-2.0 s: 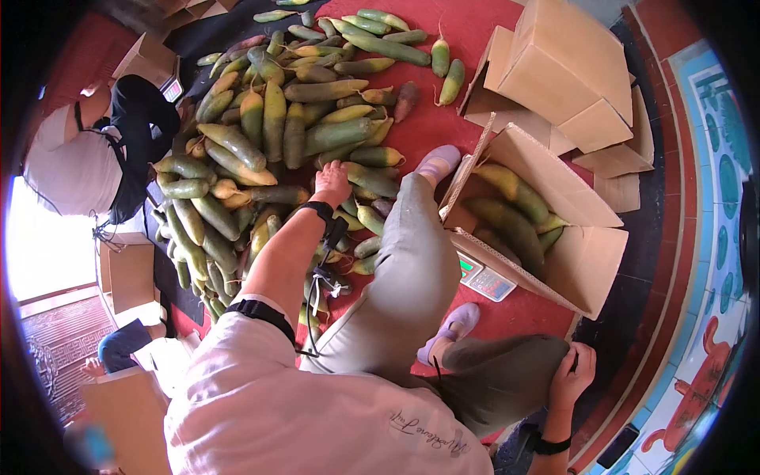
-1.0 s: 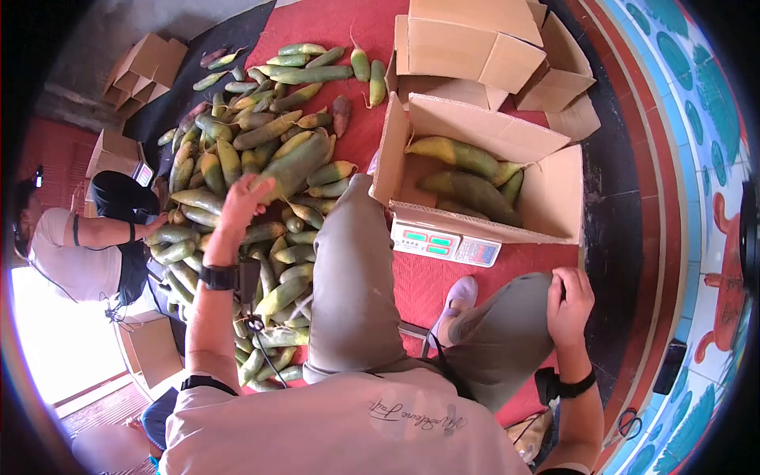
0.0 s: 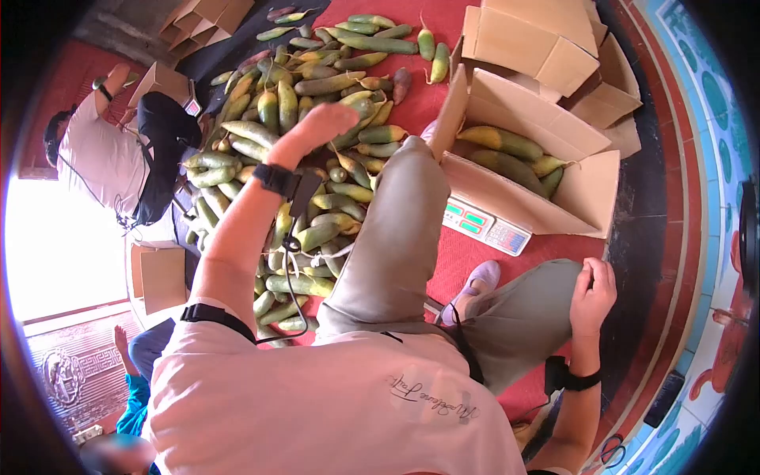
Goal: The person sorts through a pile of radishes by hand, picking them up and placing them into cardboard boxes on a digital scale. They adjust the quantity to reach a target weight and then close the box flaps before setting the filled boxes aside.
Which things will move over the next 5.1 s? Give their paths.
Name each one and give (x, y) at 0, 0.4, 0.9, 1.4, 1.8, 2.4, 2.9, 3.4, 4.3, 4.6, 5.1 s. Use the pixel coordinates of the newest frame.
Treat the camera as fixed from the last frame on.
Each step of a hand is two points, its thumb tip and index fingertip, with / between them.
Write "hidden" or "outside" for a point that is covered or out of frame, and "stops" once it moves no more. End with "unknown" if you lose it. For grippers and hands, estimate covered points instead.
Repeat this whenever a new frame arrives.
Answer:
olive radish with yellow end: (337, 202) (338, 221) (314, 174) (510, 77) (481, 164) stops
long green radish: hidden hidden hidden hidden hidden (340, 222) (340, 225) (396, 91) (489, 135) stops
yellow-green radish with root: hidden hidden hidden hidden hidden hidden hidden hidden (345, 221) (343, 223) (340, 156)
left hand: (355, 124)/(356, 121) (333, 231)/(325, 219) (320, 186)/(306, 166) (506, 102)/(525, 54) (494, 90)/(498, 61) (333, 203)/(329, 195) (334, 221)/(323, 212) (363, 116)/(354, 113) (336, 215)/(332, 205) (330, 222)/(327, 212) (339, 170)/(330, 163)

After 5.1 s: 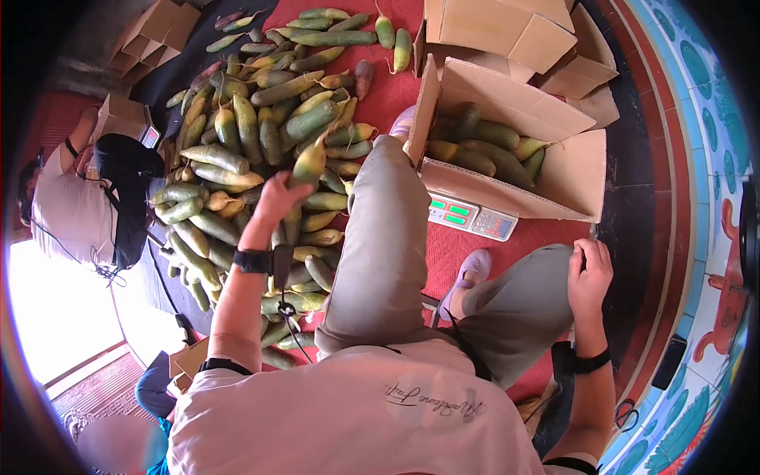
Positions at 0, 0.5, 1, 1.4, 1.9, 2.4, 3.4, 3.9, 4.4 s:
yellow-green radish with root: (309, 165) (487, 140) stops
olive green radish: hidden hidden hidden (367, 235) (345, 223) (464, 124) (507, 170) stops
green radish with orange tip: hidden hidden hidden hidden hidden hidden (361, 247) (365, 247) (345, 245)
left hand: (312, 188)/(300, 180) (444, 116)/(435, 76) (343, 230)/(335, 221) (370, 235)/(355, 220) (340, 226)/(336, 227) (439, 137)/(423, 123) (364, 241)/(359, 230) (362, 253)/(358, 253) (352, 234)/(354, 235)

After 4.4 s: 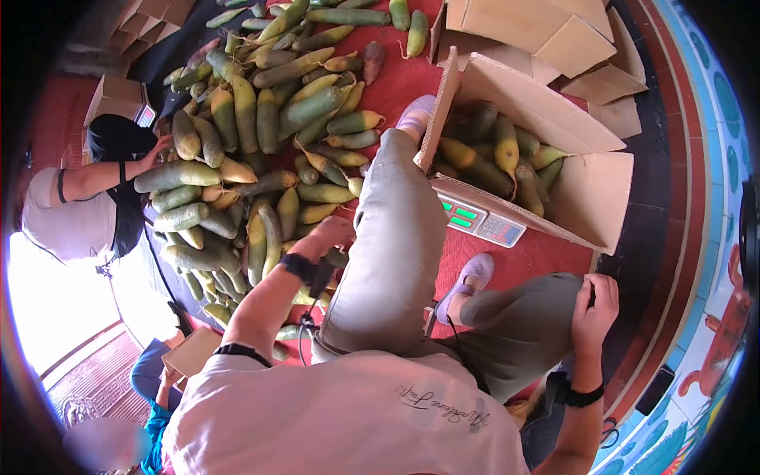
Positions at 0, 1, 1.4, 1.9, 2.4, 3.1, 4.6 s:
green radish with orange tip: (343, 241) (454, 130) stops
light green radish: (356, 186) (356, 186) (362, 190) (354, 212) (355, 97) (541, 165) (541, 165)
left hand: (351, 234)/(353, 235) (348, 162)/(346, 162) (347, 193)/(348, 181) (347, 216)/(342, 219) (320, 133)/(317, 168) (430, 132)/(430, 126) (360, 192)/(362, 183)
right hand: (591, 283)/(591, 279) (593, 287)/(592, 283) (591, 283)/(590, 277) (590, 283)/(589, 280) (590, 290)/(591, 287) (594, 298)/(596, 296) (595, 290)/(594, 286)

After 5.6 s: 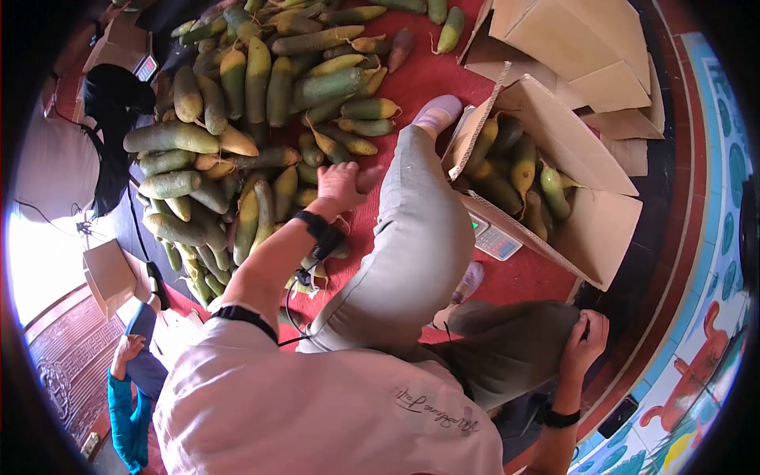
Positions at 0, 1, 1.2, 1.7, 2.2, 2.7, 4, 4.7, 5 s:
reddish purple radish: (366, 179) (497, 185) stops
yellow-tipped radish with long root: (332, 147) (332, 147) (332, 147) (337, 153) (334, 155) (568, 103) (572, 246) stops
large yellow-green radish: (309, 175) (309, 175) (309, 175) (309, 175) (309, 175) hidden (323, 176) (314, 107) (441, 31)
left hand: (362, 195)/(356, 171) (322, 151)/(313, 132) (306, 168)/(299, 155) (311, 145)/(312, 135) (326, 148)/(321, 151) (586, 114)/(576, 105) (340, 183)/(345, 174) (311, 113)/(292, 91) (516, 103)/outside

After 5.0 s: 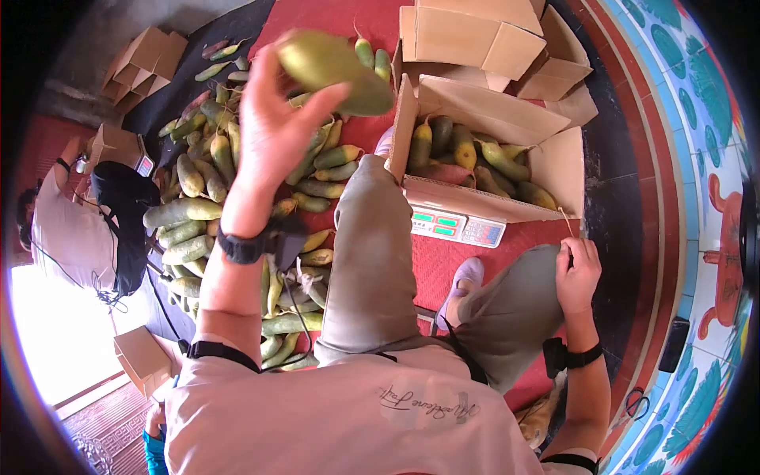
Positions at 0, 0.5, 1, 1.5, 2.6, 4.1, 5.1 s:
yellow-tipped radish with long root: (536, 196) (536, 196) (536, 196) (536, 196) (550, 178) (525, 156) (525, 156)
large yellow-green radish: (335, 74) (487, 157) stops
empty cardboard box: hidden hidden hidden hidden hidden (520, 452) (505, 467)
left hand: (341, 87)/(312, 47) (477, 138)/(484, 104) (346, 176)/(342, 160) (320, 234)/(315, 224) (285, 246)/(282, 236) (395, 115)/(375, 124) (381, 113)/(365, 105)
right hand: (567, 247)/(568, 245) (575, 252)/(575, 250) (572, 251)/(573, 248) (566, 249)/(568, 238) (601, 148)/(596, 141) (577, 189)/(579, 189) (497, 434)/(500, 442)

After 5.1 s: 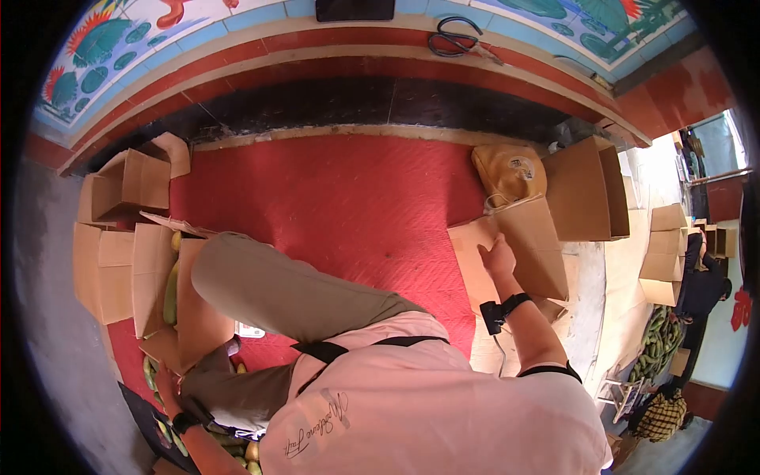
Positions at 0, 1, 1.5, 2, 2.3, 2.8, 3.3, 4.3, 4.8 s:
empty cardboard box: (513, 255) (302, 212) (42, 226) (40, 265) (66, 259) (77, 270) stops
left hand: (167, 361)/(166, 367) (176, 389)/(164, 391) (177, 395)/(164, 397) (180, 402)/(167, 403) (179, 401)/(165, 400) (178, 399)/(166, 399) (176, 396)/(168, 396) (164, 361)/(171, 370) (175, 358)/(183, 366)
right hand: (482, 245)/(497, 237) (338, 208)/(344, 202) (102, 226)/(102, 209) (62, 290)/(58, 292) (89, 280)/(83, 283) (102, 278)/(98, 277) (125, 170)/(126, 162) (169, 218)/(171, 214) (172, 231)/(175, 227)

